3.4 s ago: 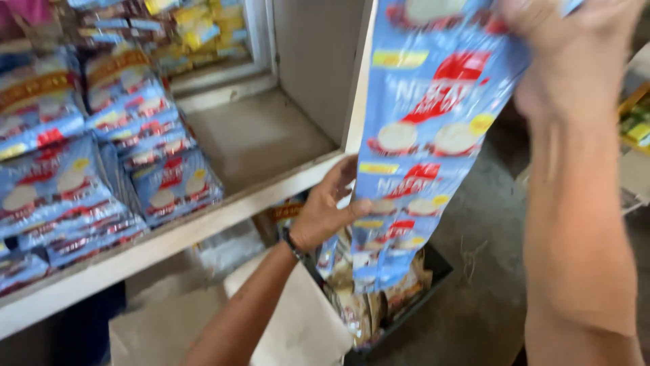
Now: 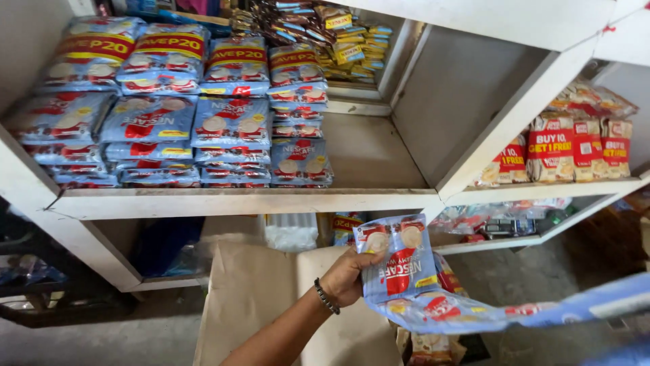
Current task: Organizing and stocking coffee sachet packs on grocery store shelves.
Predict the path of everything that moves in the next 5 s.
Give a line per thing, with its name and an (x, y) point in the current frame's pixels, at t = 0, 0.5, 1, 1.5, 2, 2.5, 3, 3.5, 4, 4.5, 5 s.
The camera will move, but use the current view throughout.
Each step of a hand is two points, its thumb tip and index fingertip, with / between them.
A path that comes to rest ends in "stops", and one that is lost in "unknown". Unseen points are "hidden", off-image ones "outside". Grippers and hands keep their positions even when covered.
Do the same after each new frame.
light blue Nescafe sachet strip bundle: (437, 303) (481, 221) (447, 212) (407, 222) (419, 262) (363, 334) (363, 301) (352, 320) (352, 327) (340, 338) (345, 347)
left hand: (380, 258)/(388, 252) (378, 275)/(396, 274) (375, 347)/(385, 303) (357, 326)/(370, 317) (329, 291)/(347, 288) (330, 301)/(331, 279) (327, 326)/(337, 288) (315, 326)/(334, 308) (328, 340)/(332, 319) (307, 322)/(327, 318) (315, 317)/(326, 318)

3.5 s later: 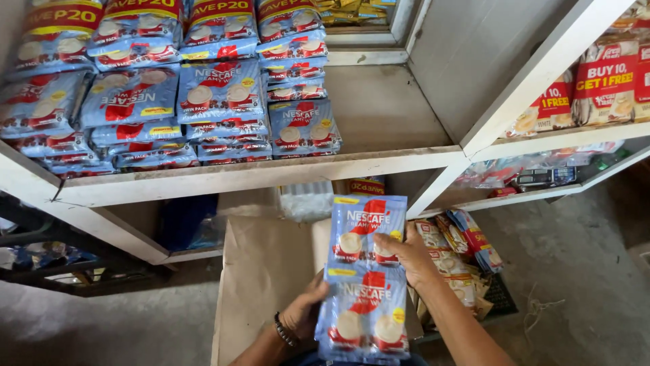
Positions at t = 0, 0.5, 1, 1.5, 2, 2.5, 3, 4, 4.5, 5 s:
light blue Nescafe sachet strip bundle: (366, 280) (366, 286) (354, 298) (359, 306) (355, 306) (360, 278) (367, 292) (362, 286) (363, 282) (366, 279)
left hand: (326, 289)/(347, 269) (341, 301)/(346, 279) (319, 283)/(342, 277) (327, 279)/(340, 277) (331, 308)/(336, 285) (344, 312)/(321, 234) (355, 325)/(336, 248) (347, 292)/(343, 275) (340, 279)/(320, 248) (362, 324)/(353, 272)
right hand: (380, 241)/(386, 229) (384, 237)/(384, 236) (403, 309)/(372, 306) (386, 308)/(396, 309) (389, 291)/(371, 272) (378, 307)/(390, 233) (374, 318)/(375, 282) (381, 276)/(373, 282) (373, 319)/(366, 273) (374, 331)/(371, 269)

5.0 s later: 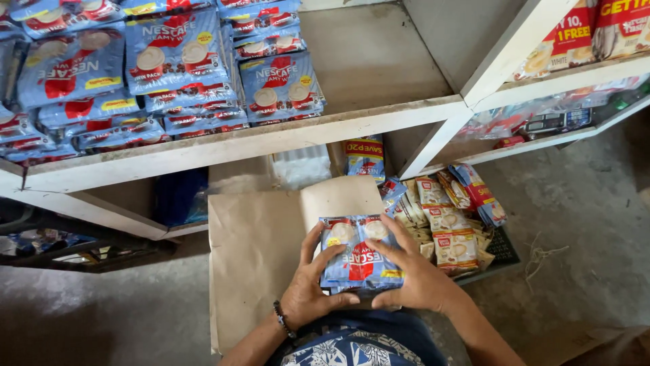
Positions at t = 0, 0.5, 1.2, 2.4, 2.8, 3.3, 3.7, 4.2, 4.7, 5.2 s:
light blue Nescafe sachet strip bundle: (361, 254) (365, 252) (356, 255) (362, 263) (360, 258) (358, 245) (358, 174) (345, 121) (375, 76) (358, 138)
left hand: (357, 301)/(346, 248) (349, 290)/(354, 252) (347, 280)/(350, 251) (342, 249)/(350, 254) (340, 249)/(350, 251) (339, 243)/(341, 236) (338, 157)/(314, 145) (325, 131)/(315, 125) (349, 155)/(308, 90) (353, 157)/(328, 131)
right hand: (371, 307)/(366, 243) (381, 289)/(368, 252) (363, 263)/(351, 235) (389, 245)/(375, 235) (387, 246)/(379, 227) (383, 254)/(372, 233) (373, 194)/(384, 158) (453, 151)/(414, 111) (430, 88)/(403, 73) (369, 141)/(375, 103)

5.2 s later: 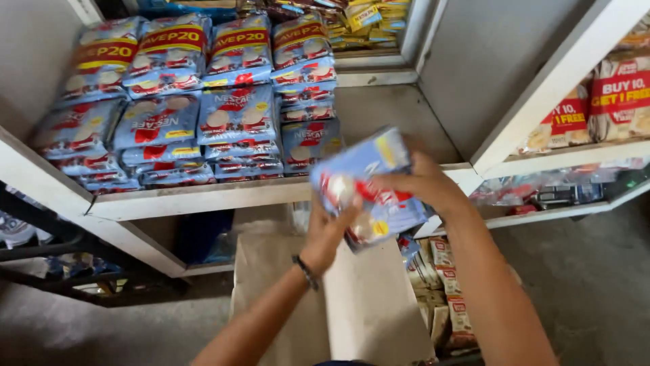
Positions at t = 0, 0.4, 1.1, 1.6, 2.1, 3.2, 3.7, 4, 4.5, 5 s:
light blue Nescafe sachet strip bundle: (370, 190) (360, 230) (351, 247) (356, 244) (362, 253) (357, 255) (355, 258) (354, 260) (358, 253) (337, 137)
left hand: (365, 205)/(345, 183) (345, 239)/(338, 229) (342, 248)/(330, 227) (342, 236)/(325, 216) (352, 278)/(330, 217) (344, 227)/(340, 239) (324, 226)/(337, 245) (326, 228)/(338, 245) (335, 233)/(332, 250) (301, 119)/(305, 143)
right hand: (378, 193)/(384, 163) (357, 233)/(347, 184) (359, 246)/(349, 212) (357, 251)/(376, 221) (370, 287)/(386, 234) (367, 216)/(367, 221) (364, 229)/(362, 249) (365, 228)/(363, 250) (371, 223)/(374, 237) (360, 112)/(352, 126)

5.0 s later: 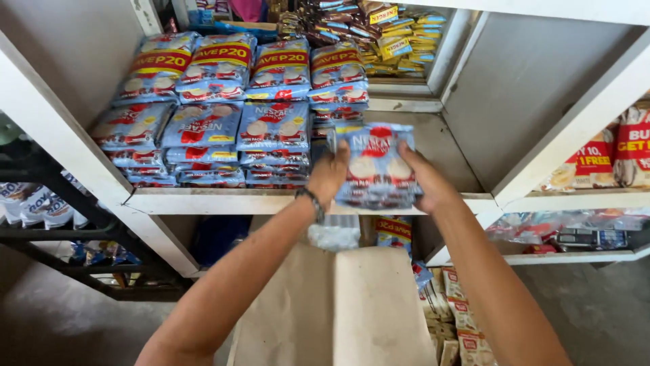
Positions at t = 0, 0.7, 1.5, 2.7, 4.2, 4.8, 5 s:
light blue Nescafe sachet strip bundle: (375, 163) (347, 139) (349, 147) (345, 142) (339, 143) (336, 141) (335, 139)
left hand: (346, 144)/(343, 165) (331, 121)/(330, 105) (354, 166)/(339, 123) (342, 170)/(333, 128) (332, 178)/(331, 115) (320, 172)/(319, 126) (325, 178)/(314, 117)
right hand: (400, 142)/(388, 154) (361, 130)/(359, 137) (370, 122)/(364, 141) (368, 125)/(375, 113) (341, 139)/(339, 125) (330, 172)/(330, 130) (331, 178)/(331, 127)

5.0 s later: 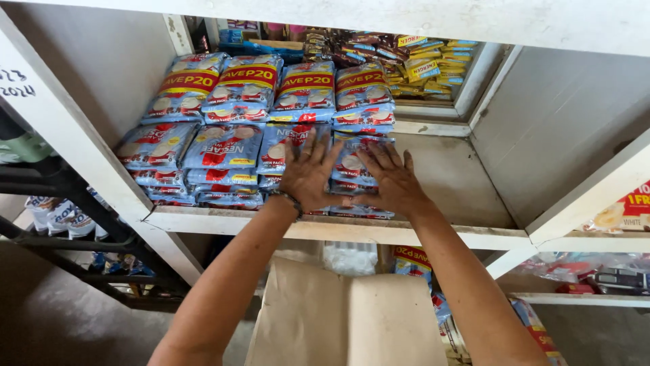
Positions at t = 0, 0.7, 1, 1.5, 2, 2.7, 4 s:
left hand: (349, 203)/(341, 141) (328, 154)/(316, 132) (333, 151)/(322, 132) (329, 155)/(318, 131) (366, 289)/(356, 274) (334, 325)/(313, 303) (311, 312)/(296, 293)
right hand: (355, 203)/(358, 150) (346, 160)/(346, 147) (340, 161)/(345, 148) (343, 162)/(349, 147) (406, 219)/(403, 218) (354, 350)/(358, 326) (362, 355)/(378, 327)

